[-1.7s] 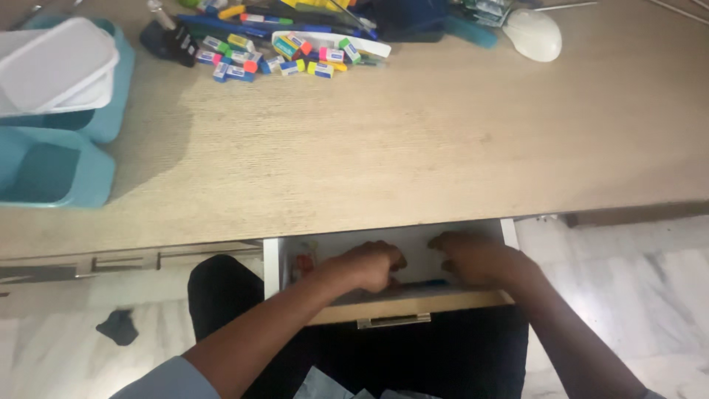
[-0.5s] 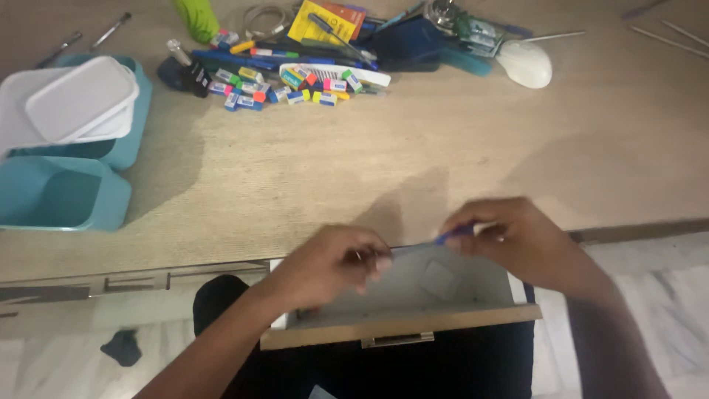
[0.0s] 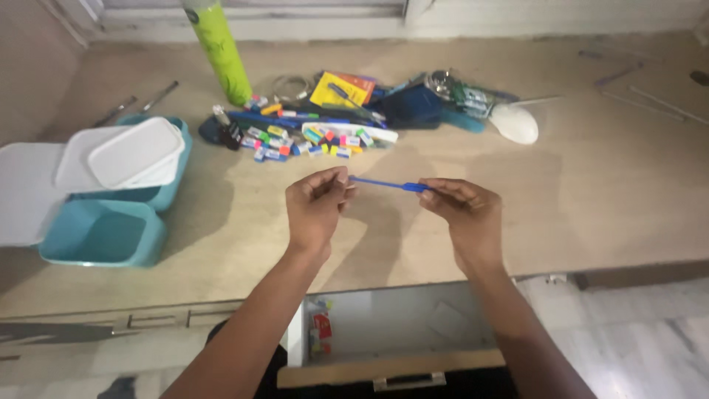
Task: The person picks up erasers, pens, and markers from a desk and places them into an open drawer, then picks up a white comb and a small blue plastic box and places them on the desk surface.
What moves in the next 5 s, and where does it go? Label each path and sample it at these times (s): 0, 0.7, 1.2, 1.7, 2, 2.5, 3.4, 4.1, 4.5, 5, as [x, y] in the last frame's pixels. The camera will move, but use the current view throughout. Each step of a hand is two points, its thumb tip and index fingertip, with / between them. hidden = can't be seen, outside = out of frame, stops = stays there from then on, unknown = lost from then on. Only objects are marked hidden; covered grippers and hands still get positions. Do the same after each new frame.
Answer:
blue pen: [388, 184] [348, 125] stops
small white square card: [448, 321] [448, 321] [448, 321] [448, 321] hidden hidden [444, 257] [428, 141] [434, 136] [426, 136]
left hand: [344, 177]/[348, 172] [322, 129]/[316, 120] [338, 134]/[343, 131] [387, 199]/[396, 198] [437, 334]/[438, 329] [442, 317]/[434, 296] [434, 253]/[432, 253] [421, 153]/[422, 143] stops
right hand: [427, 197]/[427, 183] [379, 133]/[389, 128] [374, 128]/[383, 127] [404, 197]/[400, 193] [474, 321]/[457, 314] [447, 315]/[439, 311] [460, 255]/[466, 248] [439, 144]/[444, 138] [445, 130]/[451, 125] [433, 137]/[438, 134]

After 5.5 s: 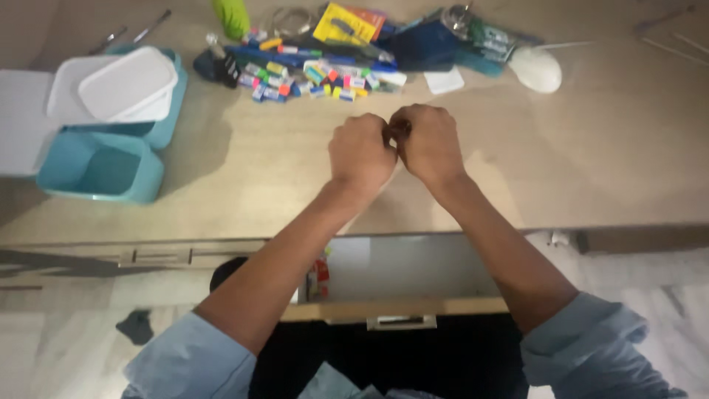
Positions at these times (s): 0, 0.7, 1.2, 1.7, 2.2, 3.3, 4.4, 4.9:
red and white matchbox: [321, 272] hidden hidden hidden hidden hidden [398, 232] [408, 57]
eraser with yellow end: hidden hidden hidden hidden hidden hidden [415, 210] [433, 51]
left hand: [381, 144]/[385, 140] [342, 268]/[352, 260] [351, 258]/[352, 248] [350, 246]/[354, 233] [353, 243]/[355, 233] [350, 255]/[348, 244] [388, 236]/[379, 233] [403, 70]/[399, 73]
right hand: [398, 130]/[393, 125] [368, 273]/[361, 254] [358, 276]/[366, 271] [352, 295]/[357, 295] [333, 290]/[335, 288] [393, 292]/[383, 290] [418, 220]/[404, 202] [424, 73]/[434, 36]

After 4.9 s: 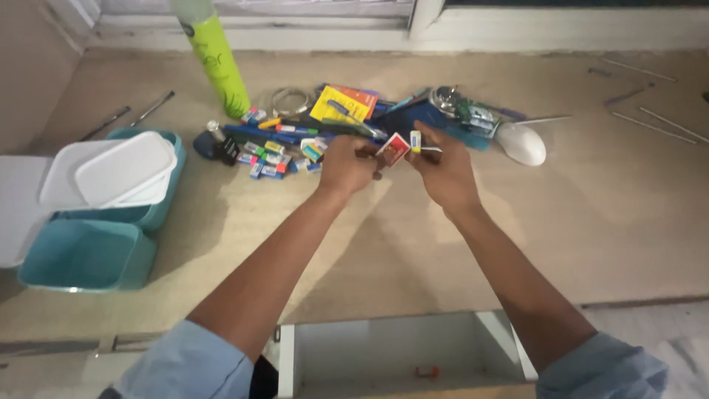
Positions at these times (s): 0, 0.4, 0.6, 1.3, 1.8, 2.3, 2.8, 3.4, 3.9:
white drawer with wooden front: [401, 357] [401, 357] [401, 357] [401, 357] [401, 357] [401, 357] [397, 356] [385, 341] [385, 315]
red and white matchbox: [392, 150] [374, 115] [366, 119] stops
eraser with yellow end: [415, 142] [380, 127] [373, 129] [349, 136] stops
eraser with orange end: [427, 371] [427, 371] [427, 371] [427, 371] [431, 374] [435, 376] [429, 338] [398, 227] [395, 200]
left hand: [389, 153]/[385, 155] [372, 129]/[371, 127] [360, 129]/[356, 115] [377, 317]/[383, 309] [335, 361]/[334, 358] [328, 378]/[329, 379] outside/[393, 383] [349, 358]/[402, 288] [350, 319]/[392, 253]
right hand: [409, 156]/[417, 123] [394, 139]/[395, 116] [399, 140]/[395, 120] [417, 310]/[405, 309] [416, 365]/[403, 372] [439, 379]/[431, 378] [430, 347]/[415, 325] [400, 231]/[399, 215] [397, 207]/[391, 192]

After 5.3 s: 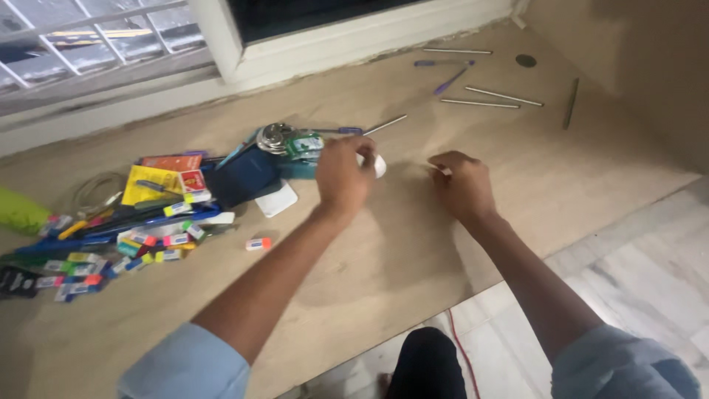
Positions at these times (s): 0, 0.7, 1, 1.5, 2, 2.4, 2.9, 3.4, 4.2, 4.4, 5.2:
thin steel rod: [384, 125] [402, 132] [404, 125] [284, 183] [153, 263] [126, 277] [23, 322] stops
left hand: [370, 151]/[373, 149] [379, 127]/[384, 130] [374, 126]/[383, 129] [262, 178]/[270, 184] [146, 246]/[155, 245] [128, 264]/[137, 252] outside outside outside outside outside
right hand: [437, 171]/[432, 159] [426, 139]/[416, 130] [427, 132]/[424, 128] [323, 179]/[314, 171] [215, 237]/[201, 236] [206, 244]/[194, 244] [169, 257]/[170, 253] outside outside outside [80, 154]/[68, 150]

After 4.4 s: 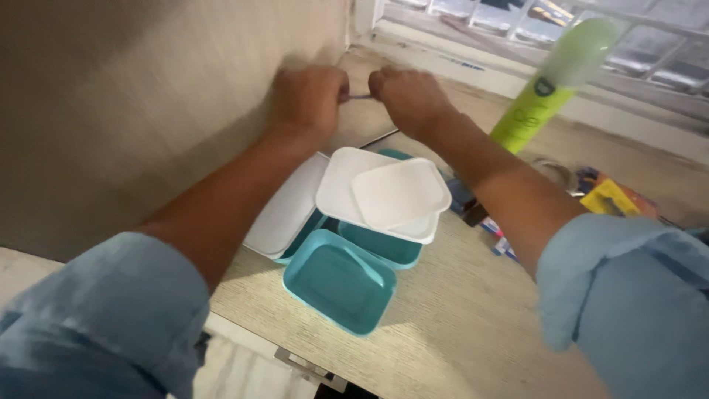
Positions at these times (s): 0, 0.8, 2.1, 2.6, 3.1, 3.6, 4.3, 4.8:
grey pen with black cap: [359, 96] outside hidden hidden hidden [622, 322] stops
slim dark pen: [379, 139] [379, 139] [379, 139] [374, 127] [369, 123] [440, 100] [633, 245] [616, 268]
left hand: [336, 93]/[339, 98] [678, 170]/[700, 172] [398, 96]/[400, 93] [361, 144]/[355, 124] [340, 124]/[344, 119] [421, 93]/[415, 81] [623, 235]/[634, 235] [626, 343]/[678, 286]
right hand: [390, 95]/[378, 90] outside [604, 218]/[607, 215] [402, 105]/[383, 105] [409, 120]/[401, 120] [531, 143]/[494, 111] outside [689, 317]/[696, 307]

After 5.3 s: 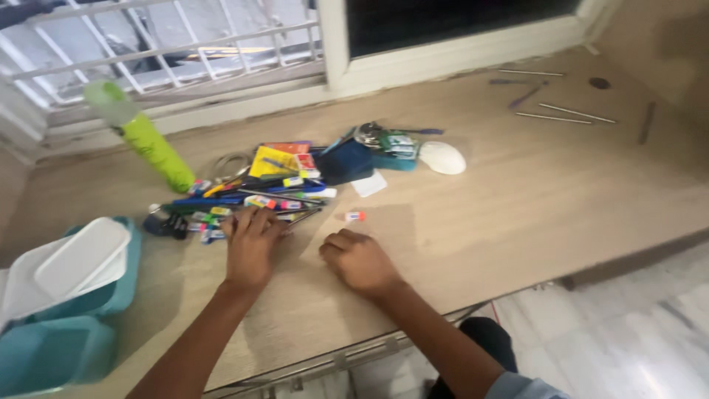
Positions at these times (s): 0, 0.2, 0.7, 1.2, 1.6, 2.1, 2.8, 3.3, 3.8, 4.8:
ballpoint pen with blue cap: [418, 131] [418, 131] [418, 131] [421, 134] [410, 113] [292, 171] hidden hidden hidden hidden
thin steel rod: [553, 119] [553, 119] [553, 119] [553, 119] [553, 119] [553, 119] [553, 119] [553, 119] [553, 119] [526, 127]
left hand: [279, 238]/[287, 229] [323, 236]/[331, 230] [389, 134]/[394, 130] [408, 132]/[411, 134] [400, 114]/[398, 113] [264, 170]/[266, 166] [267, 171]/[270, 170] [418, 144]/[419, 143] [488, 125]/[490, 126] [499, 105]/[493, 105]
right hand: [329, 262]/[326, 256] [347, 275]/[343, 270] [491, 182]/[487, 175] [430, 136]/[429, 135] [423, 119]/[426, 114] [316, 176]/[317, 167] [357, 170]/[358, 168] [520, 179]/[516, 178] [559, 142]/[556, 113] [555, 150]/[548, 144]

